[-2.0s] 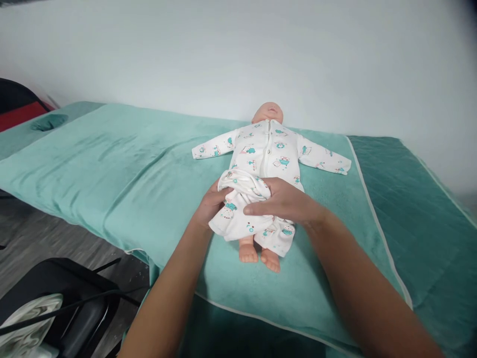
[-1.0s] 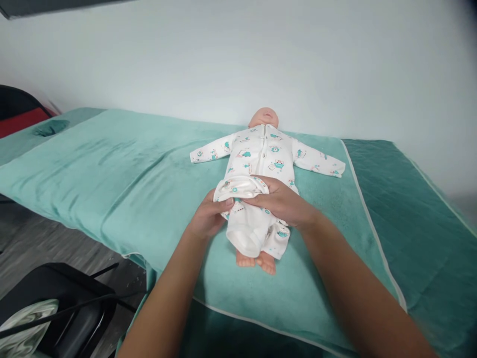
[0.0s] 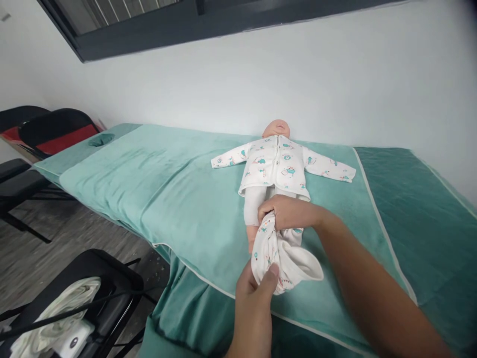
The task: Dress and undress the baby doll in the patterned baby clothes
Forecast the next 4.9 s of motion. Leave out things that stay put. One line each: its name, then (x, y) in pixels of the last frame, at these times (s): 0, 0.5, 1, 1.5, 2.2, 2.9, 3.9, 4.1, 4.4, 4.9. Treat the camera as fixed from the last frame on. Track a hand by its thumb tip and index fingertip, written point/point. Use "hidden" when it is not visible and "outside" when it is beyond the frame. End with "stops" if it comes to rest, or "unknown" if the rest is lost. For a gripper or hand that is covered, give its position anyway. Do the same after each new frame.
white patterned baby pants: (279, 254) (265, 249) (262, 248) (256, 229) (258, 216) (258, 217) (261, 217) (263, 215) stops
white patterned baby shirt: (276, 166) (276, 166) (276, 166) (276, 166) (276, 166) (276, 166) (276, 166) (276, 166) (273, 154) (276, 150)
left hand: (275, 260)/(271, 247) (250, 253)/(250, 248) (240, 235)/(246, 239) (234, 198)/(235, 211) (240, 176)/(235, 192) (226, 183)/(229, 195) (237, 218)/(236, 217) (229, 200)/(228, 200) (255, 179)/(255, 171) (249, 157)/(247, 165)
right hand: (269, 230)/(265, 231) (262, 232)/(274, 228) (258, 230)/(267, 231) (258, 232)/(257, 225) (260, 204)/(256, 205) (257, 205)/(256, 203) (256, 202)/(254, 193) (263, 192)/(263, 187) (275, 180)/(284, 172) (286, 166)/(289, 172)

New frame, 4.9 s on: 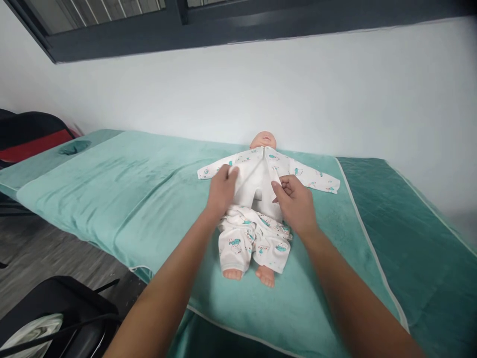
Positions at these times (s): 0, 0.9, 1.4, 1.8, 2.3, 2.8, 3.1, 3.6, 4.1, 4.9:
white patterned baby pants: (254, 237) (254, 237) (254, 237) (254, 243) (252, 236) (254, 227) (256, 225) (256, 218) (253, 216) (256, 214)
white patterned baby shirt: (263, 167) (260, 177) (261, 172) stops
left hand: (236, 172)/(234, 180) (199, 187)/(199, 189) (222, 195)/(222, 196) (229, 222)/(229, 221) (223, 210)/(220, 212) (223, 194)/(219, 197) (233, 199)/(231, 200) (234, 185)/(230, 187) (237, 176)/(234, 175) (242, 176)/(248, 175)
right hand: (274, 183)/(277, 188) (338, 216)/(332, 211) (287, 215)/(288, 218) (279, 235)/(281, 232) (279, 238)/(287, 235) (285, 208)/(291, 213) (284, 193)/(291, 197) (280, 187)/(287, 191) (281, 192)/(284, 193) (281, 191)/(280, 188)

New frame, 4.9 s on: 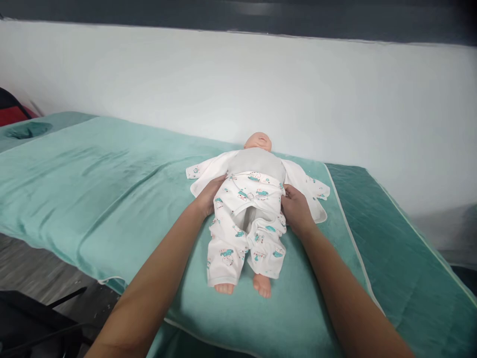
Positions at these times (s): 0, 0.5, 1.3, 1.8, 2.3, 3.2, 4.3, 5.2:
left hand: (238, 179)/(243, 178) (236, 189)/(243, 180) unknown
right hand: (276, 196)/(275, 193) (272, 202)/(271, 192) (274, 199)/(280, 200) (269, 196)/(274, 192) (273, 199)/(273, 199) (274, 192)/(279, 188) (265, 161)/(271, 165) (277, 185)/(280, 176)

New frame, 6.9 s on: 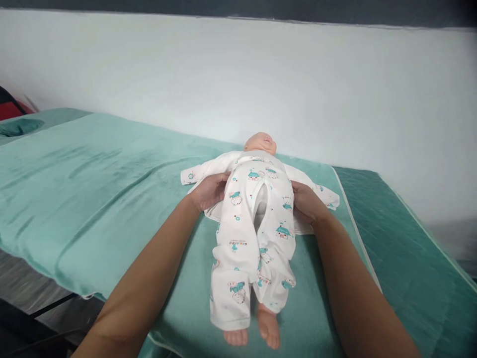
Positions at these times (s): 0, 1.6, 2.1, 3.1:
left hand: (233, 182)/(243, 179) (241, 172)/(244, 177) (243, 182)/(245, 179) (242, 161)/(243, 160)

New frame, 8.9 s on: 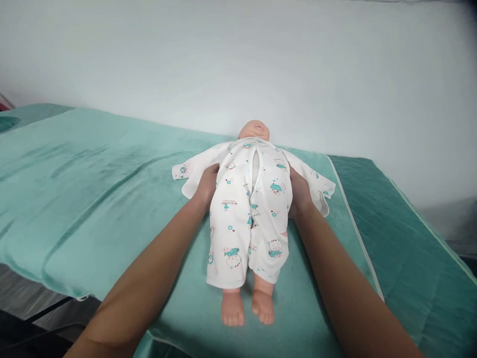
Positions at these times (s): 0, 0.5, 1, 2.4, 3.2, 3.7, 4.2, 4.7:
white patterned baby pants: (251, 209) (250, 206) (245, 217) (248, 224) stops
baby doll: (253, 189) (251, 189) (249, 198) stops
left hand: (234, 171)/(234, 173) (223, 173)/(227, 167) (207, 197)/(215, 202) (212, 198)/(216, 203) (213, 198)/(217, 202) (212, 198)/(217, 202) (213, 198)/(217, 203) (214, 199)/(215, 209)
right hand: (286, 161)/(265, 165) (285, 173)/(282, 167) (243, 291)/(238, 279) (274, 307)/(274, 309) (264, 298)/(255, 283) (265, 319)/(260, 318) (263, 321)/(272, 310) (274, 321)/(277, 323)

